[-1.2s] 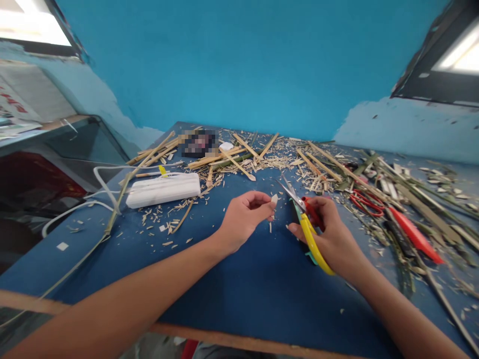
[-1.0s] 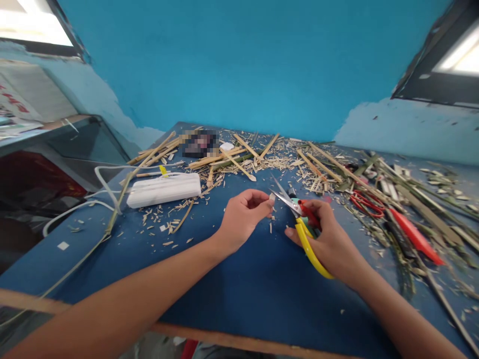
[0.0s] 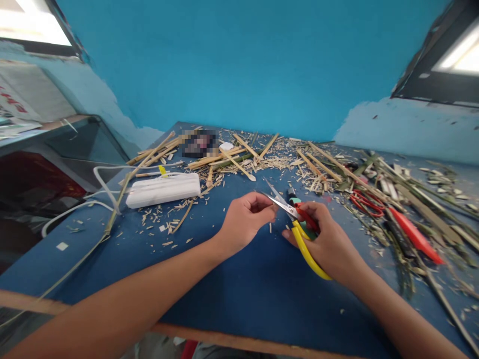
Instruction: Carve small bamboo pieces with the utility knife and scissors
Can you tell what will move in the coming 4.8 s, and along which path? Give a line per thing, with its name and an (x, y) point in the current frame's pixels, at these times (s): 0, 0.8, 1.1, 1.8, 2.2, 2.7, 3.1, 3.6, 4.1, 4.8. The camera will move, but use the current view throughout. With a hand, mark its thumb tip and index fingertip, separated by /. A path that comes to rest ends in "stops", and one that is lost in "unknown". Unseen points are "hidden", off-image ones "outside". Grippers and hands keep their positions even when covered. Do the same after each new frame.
red and yellow handled scissors: (301, 220) (310, 220) (312, 220) (310, 218) (302, 218) (303, 219) (302, 219) (306, 219) (306, 218) (302, 221)
left hand: (277, 211)/(273, 209) (277, 205)/(273, 190) (276, 202)/(268, 202) (273, 199)/(267, 200) (275, 201)/(271, 199) (281, 206)/(276, 204) (280, 205)/(278, 206) (276, 203)/(276, 198) (275, 201)/(272, 198) (281, 206)/(279, 206)
right hand: (286, 233)/(300, 210) (295, 225)/(310, 209) (298, 224)/(312, 208) (295, 224)/(312, 205) (287, 232)/(304, 210) (288, 231)/(305, 210) (288, 231)/(304, 210) (291, 231)/(306, 210) (291, 230)/(304, 210) (287, 234)/(300, 211)

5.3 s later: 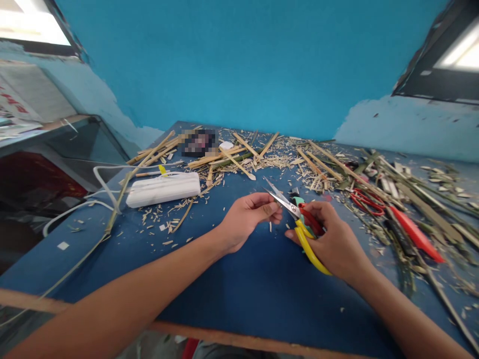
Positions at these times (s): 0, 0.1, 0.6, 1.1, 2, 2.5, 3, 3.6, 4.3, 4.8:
red and yellow handled scissors: (302, 219) (303, 220) (315, 216) (319, 211) (328, 205) (332, 207) stops
small pale bamboo piece: (278, 202) (278, 204) (272, 198) (267, 194) (243, 201) (245, 199) (258, 203) stops
left hand: (282, 206)/(281, 209) (283, 207)/(281, 210) (280, 207)/(268, 202) (274, 203)/(269, 191) (229, 181)/(228, 179) (246, 198)/(247, 199) (268, 192)/(261, 204) (256, 188)/(259, 179) (263, 201)/(268, 199) (255, 159)/(264, 150)
right hand: (288, 233)/(303, 212) (289, 233)/(304, 213) (298, 222)/(315, 204) (304, 217)/(321, 200) (325, 211)/(331, 200) (342, 197)/(348, 192) (357, 190)/(355, 187) (323, 183)/(325, 187) (342, 185)/(340, 187) (356, 191)/(353, 190)

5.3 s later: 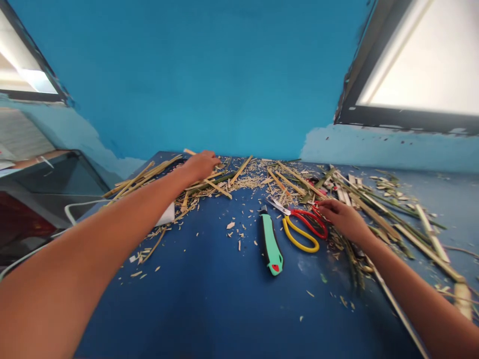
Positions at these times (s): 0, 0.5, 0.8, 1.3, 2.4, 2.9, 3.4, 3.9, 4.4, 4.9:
long flat bamboo strip: (216, 186) (216, 186) (220, 186) (199, 180) (237, 179) (251, 204) (234, 208) (207, 214) (201, 214) (195, 214)
flat bamboo strip: (202, 158) (175, 177) (165, 183) stops
left hand: (213, 166)/(219, 166) (208, 179)/(214, 176) (219, 187)/(221, 189) (208, 175)/(205, 173) (223, 192)/(219, 191) (236, 232)/(242, 223) (250, 257)/(253, 249) (232, 232)/(241, 227) (230, 230)/(238, 218) (233, 231)/(238, 223)
right hand: (320, 208)/(317, 207) (318, 211)/(316, 211) (319, 212)/(317, 211) (322, 215)/(320, 214) (281, 216)/(280, 211) (248, 203)/(251, 207) (238, 219)/(243, 223) (250, 215)/(247, 218) (244, 226)/(237, 223) (240, 227)/(236, 226)

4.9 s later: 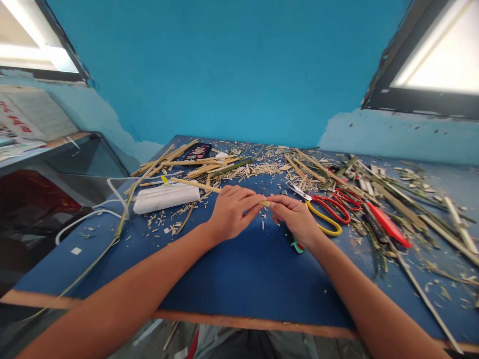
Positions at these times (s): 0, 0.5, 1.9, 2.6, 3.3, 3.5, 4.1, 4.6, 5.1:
left hand: (261, 207)/(265, 200) (261, 209)/(263, 203) (258, 200)/(258, 199) (255, 203)/(259, 201) (259, 214)/(261, 212) (259, 213)/(260, 211) (261, 215)/(261, 214) (261, 215)/(260, 215) (262, 215)/(265, 208)
right hand: (269, 204)/(263, 203) (266, 206)/(262, 207) (273, 200)/(274, 204) (266, 205)/(267, 207) (267, 215)/(270, 218) (266, 213)/(268, 217) (266, 213)/(269, 216) (263, 214)/(266, 217) (267, 213)/(269, 217)

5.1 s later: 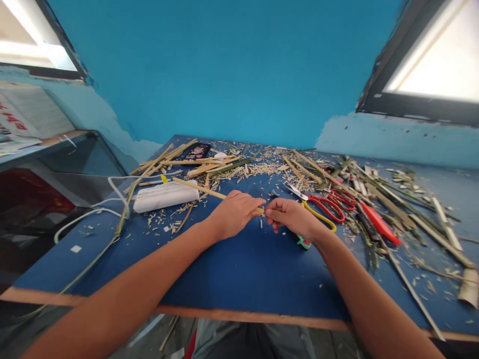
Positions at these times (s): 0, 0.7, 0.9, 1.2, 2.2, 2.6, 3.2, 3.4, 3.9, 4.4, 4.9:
long flat bamboo strip: (217, 195) (215, 199) (215, 198) (210, 199) (225, 201) (216, 198) stops
left hand: (260, 214)/(263, 207) (261, 217)/(260, 215) (261, 219)/(260, 216) (258, 212)/(256, 211) (264, 229)/(264, 227) (259, 214)/(263, 211) (260, 218)/(261, 217) (260, 218)/(262, 216) (259, 214)/(261, 211) (258, 212)/(260, 211) (261, 220)/(262, 216)
right hand: (265, 212)/(268, 216) (266, 216)/(270, 220) (265, 216)/(268, 219) (263, 211)/(266, 220) (271, 233)/(275, 238) (268, 213)/(270, 223) (266, 217)/(269, 228) (267, 217)/(271, 227) (267, 212)/(272, 222) (264, 214)/(269, 223) (270, 218)/(270, 218)

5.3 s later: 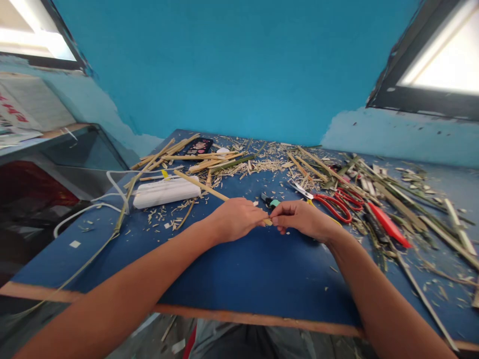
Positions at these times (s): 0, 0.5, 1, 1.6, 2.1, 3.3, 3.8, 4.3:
green and black utility knife: (277, 206) (277, 206) (277, 206) (277, 206) (277, 206) (319, 211) (322, 210) (319, 208)
long flat bamboo strip: (223, 197) (215, 196) (217, 194) (217, 194) (217, 194) (242, 179) (258, 179) (282, 178)
left hand: (265, 225)/(262, 222) (262, 214)/(262, 211) (263, 214)/(264, 210) (264, 217)/(262, 213) (264, 219)/(262, 215) (251, 195)/(258, 191) (249, 192)/(249, 188) (248, 190)/(244, 188)
right hand: (273, 221)/(273, 223) (268, 212)/(271, 214) (273, 213)/(270, 213) (271, 216)/(275, 216) (271, 217)/(274, 217) (302, 194)/(306, 186) (303, 199)/(301, 190) (253, 203)/(251, 198)

